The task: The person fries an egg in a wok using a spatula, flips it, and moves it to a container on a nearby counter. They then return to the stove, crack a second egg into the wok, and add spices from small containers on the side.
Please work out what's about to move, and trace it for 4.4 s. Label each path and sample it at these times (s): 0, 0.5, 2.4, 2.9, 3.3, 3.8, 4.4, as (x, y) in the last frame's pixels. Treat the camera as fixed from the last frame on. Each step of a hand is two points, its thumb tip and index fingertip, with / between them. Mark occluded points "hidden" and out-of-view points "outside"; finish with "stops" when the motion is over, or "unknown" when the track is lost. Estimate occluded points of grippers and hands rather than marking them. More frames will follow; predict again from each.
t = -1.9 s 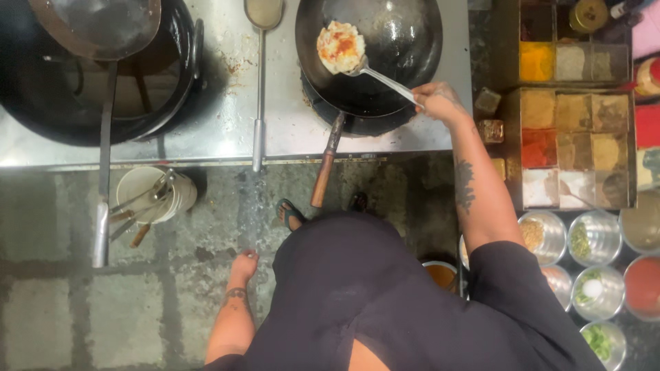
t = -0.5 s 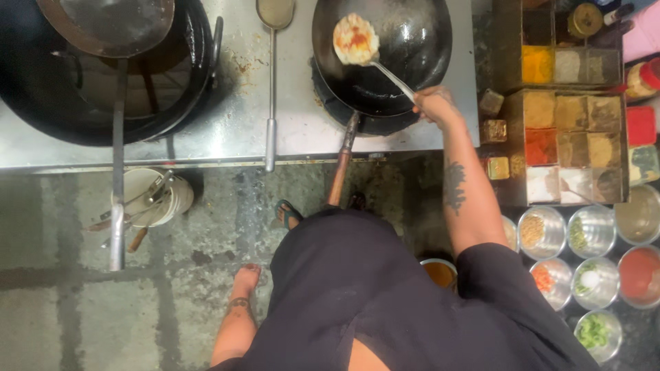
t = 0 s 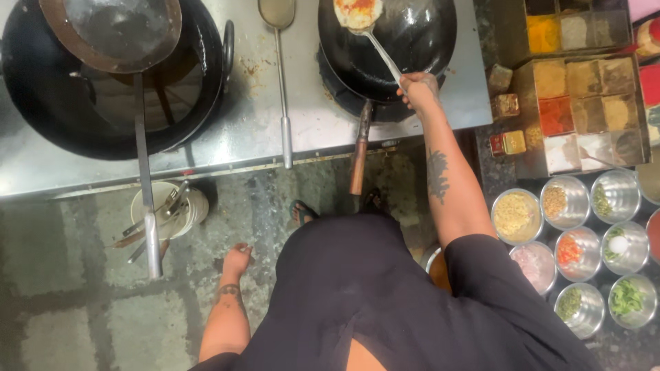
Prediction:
slotted steel spatula: (375, 44) (392, 40) outside outside outside outside (192, 341)
fried egg with chili powder: (358, 9) (370, 5) outside outside outside hidden hidden
left hand: (253, 243)/(247, 240) (259, 266)/(252, 265) outside outside outside outside outside
right hand: (402, 78)/(399, 79) (418, 75)/(416, 75) outside outside outside outside (256, 318)/(248, 312)

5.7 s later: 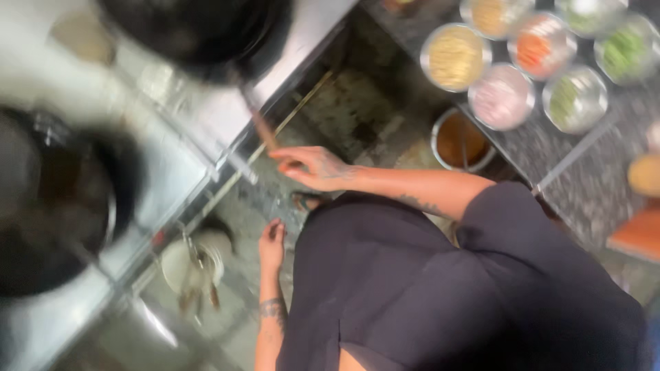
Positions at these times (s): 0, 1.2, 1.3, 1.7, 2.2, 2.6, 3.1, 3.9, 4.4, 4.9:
white egg: hidden (596, 51) (604, 38) (347, 38) (279, 10) (288, 1) outside (240, 4) outside outside
black wok with wooden handle: (196, 19) outside outside (197, 3) outside stops
left hand: (282, 226)/(279, 220) (240, 141)/(261, 142) (238, 130)/(254, 129) (250, 135)/(249, 133) (208, 151)/(205, 147) (206, 110)/(194, 101) outside outside outside outside
right hand: (293, 168)/(276, 146) outside (596, 2)/outside (349, 42)/(339, 28) (279, 20)/outside (287, 8)/outside outside/(245, 4) (250, 9)/outside outside outside

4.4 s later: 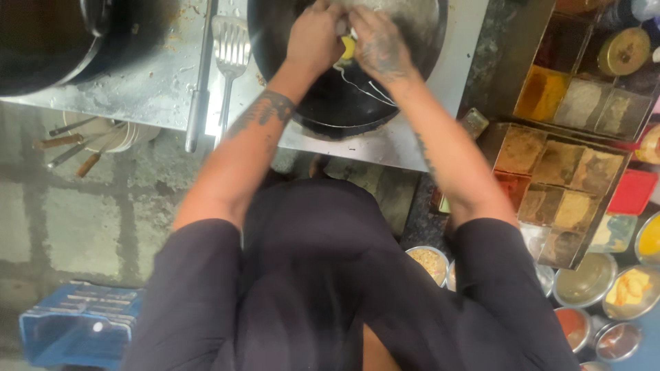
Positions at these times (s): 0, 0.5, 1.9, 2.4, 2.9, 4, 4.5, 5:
white egg: (348, 43) (263, 60) stops
cracked eggshell: (353, 32) (357, 12) (185, 329) hidden hidden hidden hidden hidden
left hand: (336, 33)/(342, 10) (311, 22)/outside (347, 343)/(350, 346) outside (236, 334)/(233, 329) (205, 221)/(198, 213) (197, 201)/(193, 193) (190, 203)/(190, 194)
right hand: (360, 30)/(348, 10) (367, 26)/outside (183, 315)/(170, 308) (258, 262)/(259, 256) (323, 255)/(324, 245) (425, 200)/(430, 198) (315, 90)/(319, 86) (275, 75)/(275, 55)

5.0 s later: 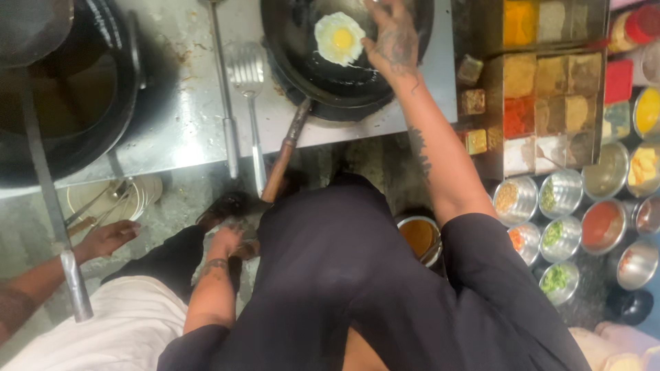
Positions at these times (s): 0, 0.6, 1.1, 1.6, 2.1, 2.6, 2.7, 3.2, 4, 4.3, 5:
slotted steel spatula: (253, 111) (253, 111) (253, 111) (253, 111) (253, 111) (253, 111) (253, 111) (253, 111) (253, 111) (240, 101) (113, 100)
left hand: (247, 226)/(242, 219) (266, 204)/(256, 203) (261, 211)/(254, 206) (256, 216)/(247, 209) (256, 226)/(250, 222) (267, 219)/(257, 215) (269, 221)/(259, 218) (272, 223)/(265, 220) (257, 229)/(253, 222) (245, 165)/(234, 156) (168, 169)/(183, 158)
right hand: (366, 38)/(370, 14) (506, 120)/(507, 120) (508, 124)/(525, 128) (374, 19)/(378, 19) (358, 4)/(366, 6) (387, 24)/(391, 16) (433, 38)/(434, 31) (616, 131)/(614, 133) (497, 94)/(507, 83) (430, 95)/(438, 80) (308, 82)/(293, 57)

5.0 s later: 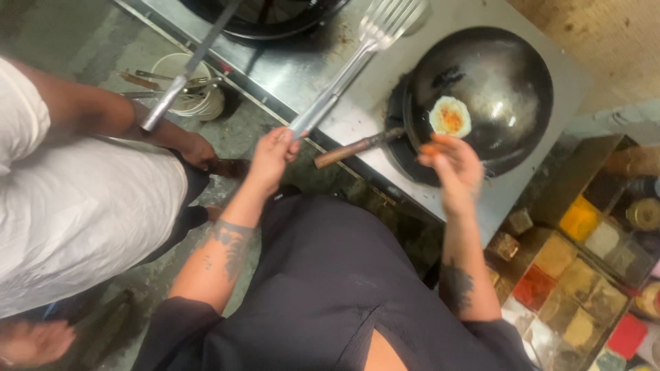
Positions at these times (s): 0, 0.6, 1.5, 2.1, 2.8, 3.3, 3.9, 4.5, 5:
slotted steel spatula: (345, 74) (297, 13) (291, 11) (478, 95) (535, 118) (566, 174) (532, 193) (500, 100) (330, 19)
left hand: (292, 132)/(304, 134) (233, 194)/(229, 190) (222, 214)/(223, 217) (247, 214)/(244, 214) (273, 233)/(268, 233) (274, 238)/(267, 236) (273, 230)/(267, 229) (269, 233)/(267, 232) (256, 233)/(255, 236)
right hand: (438, 156)/(439, 135) (327, 57)/(333, 63) (313, 34)/(315, 49) (483, 129)/(479, 145) (538, 155)/(549, 163) (562, 211)/(575, 219) (533, 243)/(540, 249) (505, 130)/(495, 113) (341, 23)/(344, 32)

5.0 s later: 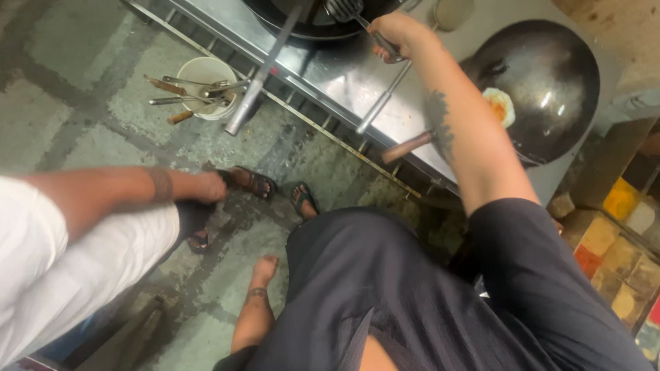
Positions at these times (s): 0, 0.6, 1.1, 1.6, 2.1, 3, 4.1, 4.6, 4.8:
slotted steel spatula: (366, 25) (355, 42) (542, 135) (578, 140) (603, 188) (577, 168) (528, 180) (560, 184) (540, 192)
left hand: (287, 244)/(285, 247) (273, 246)/(267, 252) (285, 228)/(281, 230) (306, 239)/(300, 240) (319, 256)/(312, 259) (293, 228)/(283, 227) (277, 206)/(271, 205) (284, 215)/(279, 214) (286, 220)/(280, 220)
right hand: (371, 27)/(373, 36) (378, 64)/(373, 73) (556, 192)/(557, 178) (573, 187)/(580, 174) (603, 238)/(607, 228) (568, 208)/(581, 192) (558, 234)/(549, 211) (576, 222)/(569, 211) (563, 236)/(552, 209)

